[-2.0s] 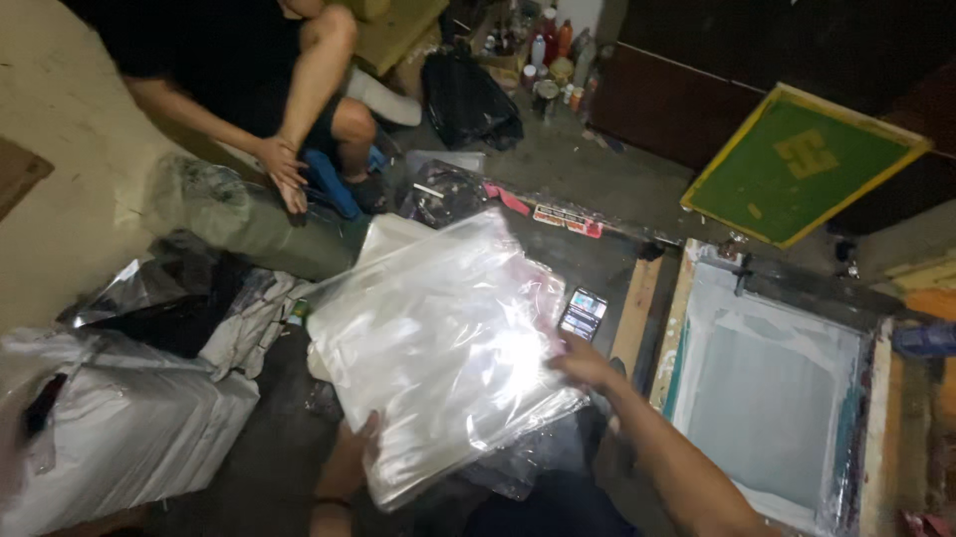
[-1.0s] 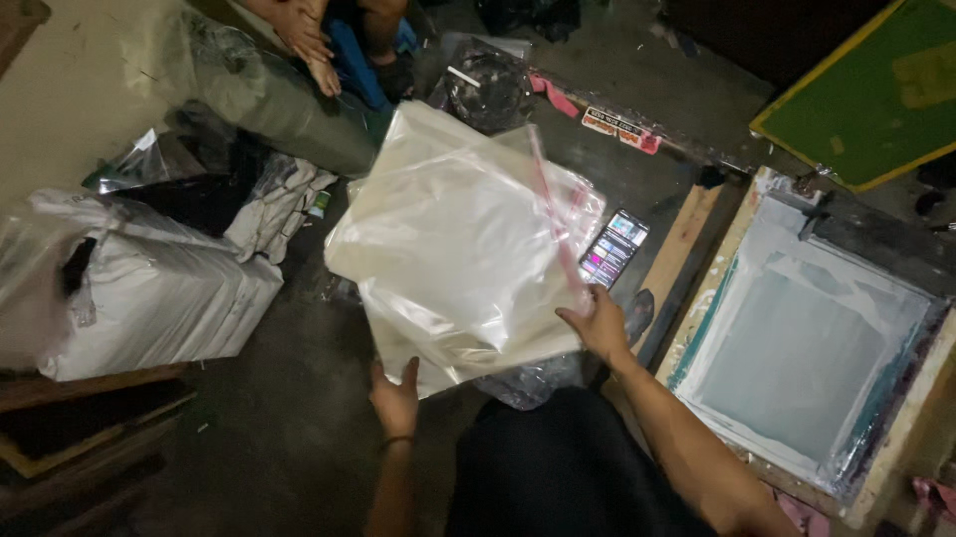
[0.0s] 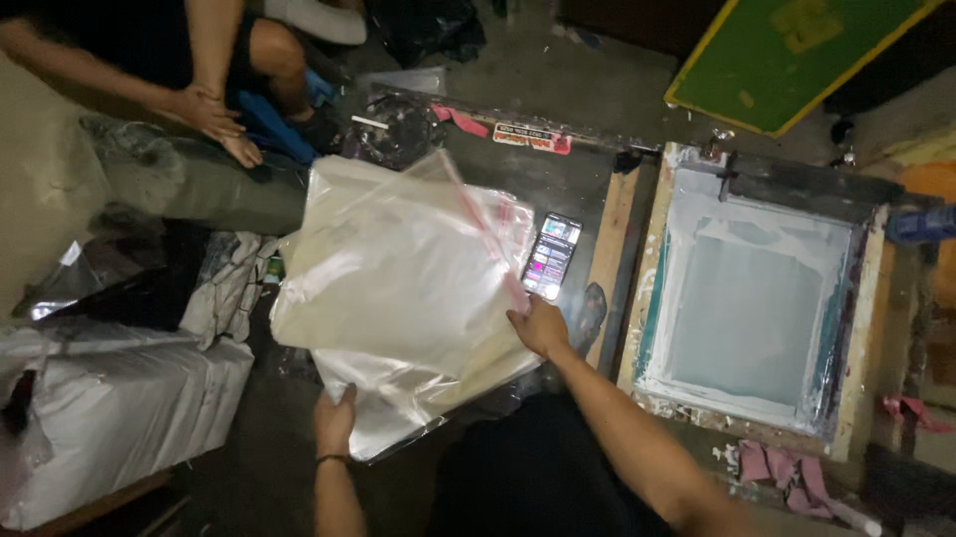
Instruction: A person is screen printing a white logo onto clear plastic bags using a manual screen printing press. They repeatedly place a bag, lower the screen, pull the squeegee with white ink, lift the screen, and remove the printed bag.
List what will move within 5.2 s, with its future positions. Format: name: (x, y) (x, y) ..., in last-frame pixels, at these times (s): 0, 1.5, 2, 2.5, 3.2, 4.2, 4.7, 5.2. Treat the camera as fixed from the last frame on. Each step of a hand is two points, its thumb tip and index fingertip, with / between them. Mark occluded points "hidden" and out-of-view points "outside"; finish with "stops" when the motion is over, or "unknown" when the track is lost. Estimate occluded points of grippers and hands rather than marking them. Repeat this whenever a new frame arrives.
bunch of clear plastic bags: (423, 306) (413, 327) (410, 316) (412, 330) (425, 325) (440, 294) (435, 292) (431, 294)
left hand: (353, 384)/(345, 386) (356, 386)/(355, 378) (370, 380)/(367, 370) (378, 390)/(344, 369) (371, 381)/(342, 370) (379, 361)/(343, 358) (361, 345)/(341, 339) (374, 325)/(337, 329)
right hand: (511, 311)/(524, 300) (488, 298)/(503, 301) (471, 285)/(488, 288) (485, 281)/(480, 243) (460, 262)/(483, 230) (484, 231)/(488, 199) (468, 226)/(476, 194) (474, 233)/(460, 215)

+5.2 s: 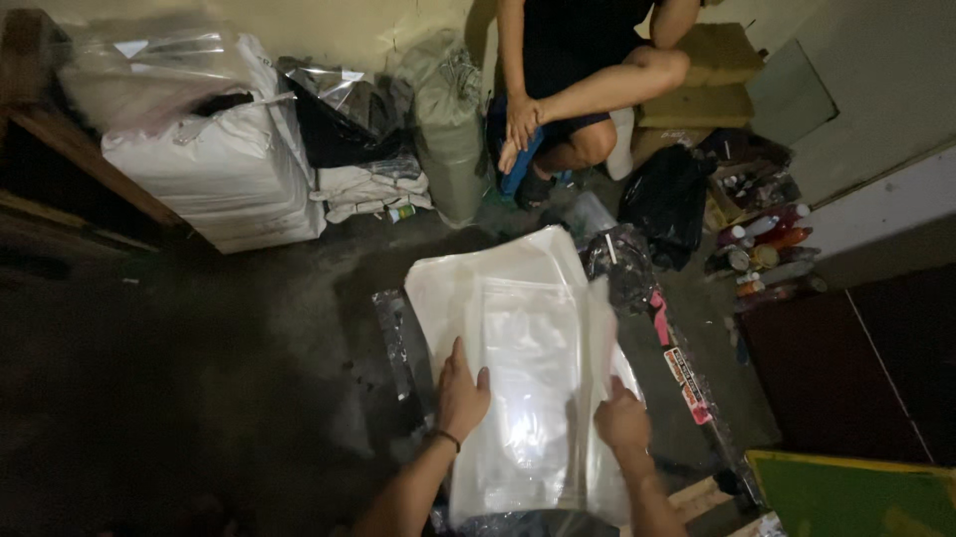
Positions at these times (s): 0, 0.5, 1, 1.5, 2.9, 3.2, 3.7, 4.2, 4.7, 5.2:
bunch of clear plastic bags: (535, 400) (517, 405) (495, 403) (586, 428) (543, 425) (552, 427) (554, 412) (555, 414) (557, 413) (561, 422)
left hand: (481, 368)/(455, 338) (484, 377)/(454, 358) (490, 389)/(458, 379) (596, 460)/(563, 405) (528, 469)/(533, 337) (529, 465)/(543, 338) (530, 456)/(549, 323) (529, 451)/(548, 321) (532, 442)/(546, 317) (535, 438)/(546, 315)
right hand: (609, 405)/(609, 380) (549, 398)/(572, 382) (523, 390)/(525, 391) (664, 421)/(645, 389) (564, 441)/(635, 345) (558, 443)/(637, 334) (553, 441)/(629, 334) (558, 447)/(637, 329) (563, 432)/(645, 323) (629, 389)/(666, 402)

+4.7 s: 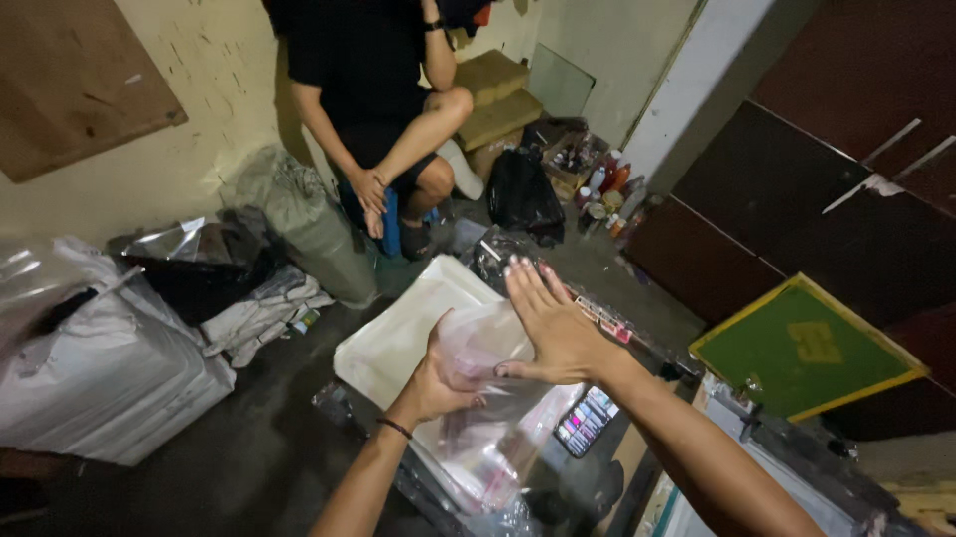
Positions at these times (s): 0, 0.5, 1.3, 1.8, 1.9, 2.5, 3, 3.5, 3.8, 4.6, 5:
bunch of clear plastic bags: (490, 373) (501, 382) (514, 436) (503, 436) (507, 435) (493, 411) (484, 396) (474, 400) (476, 406) (622, 439) (661, 505)
left hand: (487, 409)/(449, 313) (488, 405)/(448, 312) (423, 419)/(434, 417) (454, 438)/(445, 429) (454, 435)/(441, 429) (442, 424)/(420, 406) (436, 401)/(404, 397) (457, 424)/(425, 415) (456, 404)/(436, 429) (604, 476)/(586, 454) (643, 535)/(618, 479)
right hand: (495, 378)/(507, 272) (530, 327)/(564, 324) (580, 396)/(580, 405) (553, 420)/(559, 418) (554, 426)/(559, 420) (540, 384)/(544, 373) (537, 377)/(539, 367) (475, 386)/(494, 368) (497, 393)/(490, 363) (628, 472)/(615, 457) (781, 509)/(747, 465)

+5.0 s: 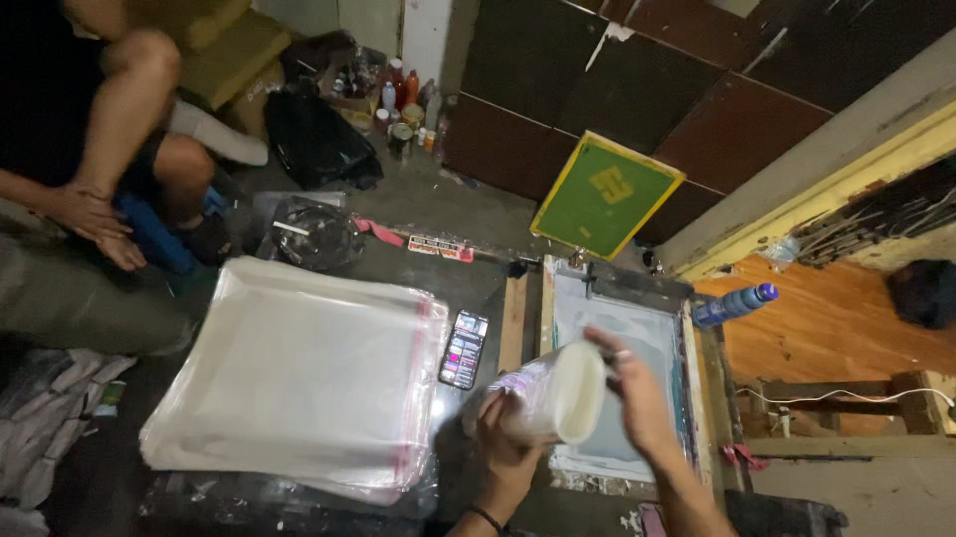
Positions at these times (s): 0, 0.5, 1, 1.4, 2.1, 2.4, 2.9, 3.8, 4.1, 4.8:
bunch of clear plastic bags: (545, 398) (520, 419) (529, 417) (517, 414) (520, 402) (525, 394) (517, 382) (567, 390) (547, 387) (417, 430)
left hand: (541, 431)/(504, 397) (553, 464)/(498, 394) (543, 462)/(493, 388) (532, 452)/(489, 378) (494, 410)/(475, 372) (495, 405)/(477, 367) (495, 398)/(478, 364) (518, 389)/(520, 370) (551, 367)/(557, 343) (375, 420)/(359, 391)
right hand: (629, 365)/(595, 334) (538, 403)/(575, 302) (536, 419)/(580, 300) (529, 442)/(567, 298) (538, 455)/(567, 303) (531, 438)/(560, 297) (523, 437)/(546, 297) (535, 421)/(560, 416) (580, 385)/(581, 369) (464, 415)/(465, 391)

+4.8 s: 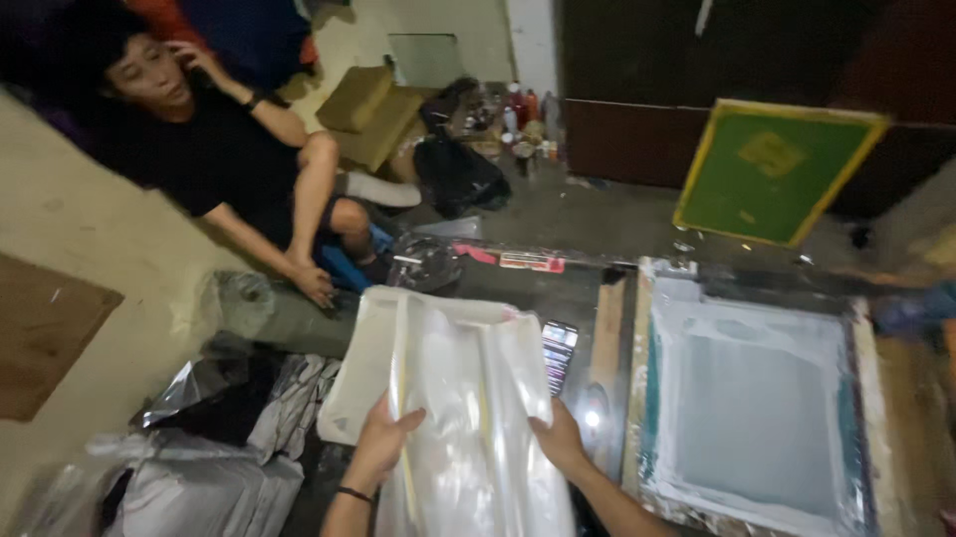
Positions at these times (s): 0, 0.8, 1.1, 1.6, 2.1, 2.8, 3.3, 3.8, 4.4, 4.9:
bunch of clear plastic bags: (475, 425) (433, 416) (441, 412) (421, 384) (395, 369) (373, 327) (376, 316) (370, 323) (369, 340) (440, 425)
left hand: (422, 412)/(416, 388) (384, 416)/(373, 410) (393, 423)/(378, 407) (369, 395)/(362, 365) (356, 382)/(351, 378) (329, 346)/(323, 344) (326, 348)/(322, 349) (336, 355)/(329, 364) (345, 385)/(333, 384) (429, 468)/(426, 465)
right hand: (532, 417)/(538, 395) (473, 385)/(499, 376) (469, 386)/(490, 381) (453, 370)/(465, 366) (430, 358)/(441, 344) (403, 331)/(416, 322) (413, 333)/(426, 331) (419, 340)/(427, 330) (429, 310)/(436, 307) (421, 359)/(419, 334)

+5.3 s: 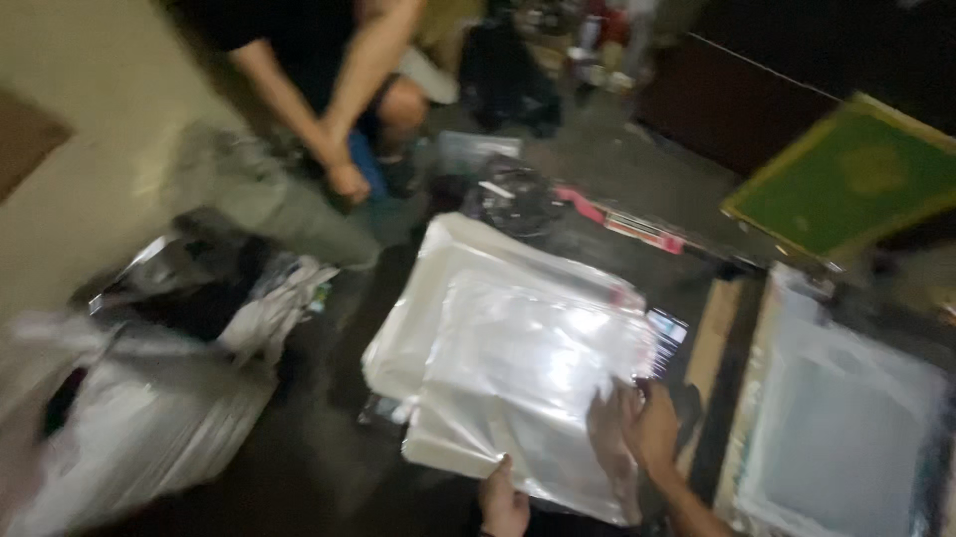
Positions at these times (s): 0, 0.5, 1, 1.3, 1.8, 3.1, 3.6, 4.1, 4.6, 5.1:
bunch of clear plastic bags: (530, 400) (533, 392) (532, 398) (531, 399) (532, 395) hidden hidden outside outside (897, 465)
wooden screen printing frame with white mesh: (844, 425) (844, 425) (844, 425) (844, 425) (844, 425) (844, 425) (870, 451) outside outside outside
left hand: (519, 488)/(506, 450) (495, 451)/(498, 451) (408, 424)/(404, 409) (405, 420)/(412, 418) (415, 404)/(420, 420) unknown
right hand: (620, 385)/(628, 385) (631, 436)/(630, 441) (629, 472)/(632, 468) (620, 482)/(629, 467) (618, 476)/(639, 458) outside/(729, 527) outside outside outside outside

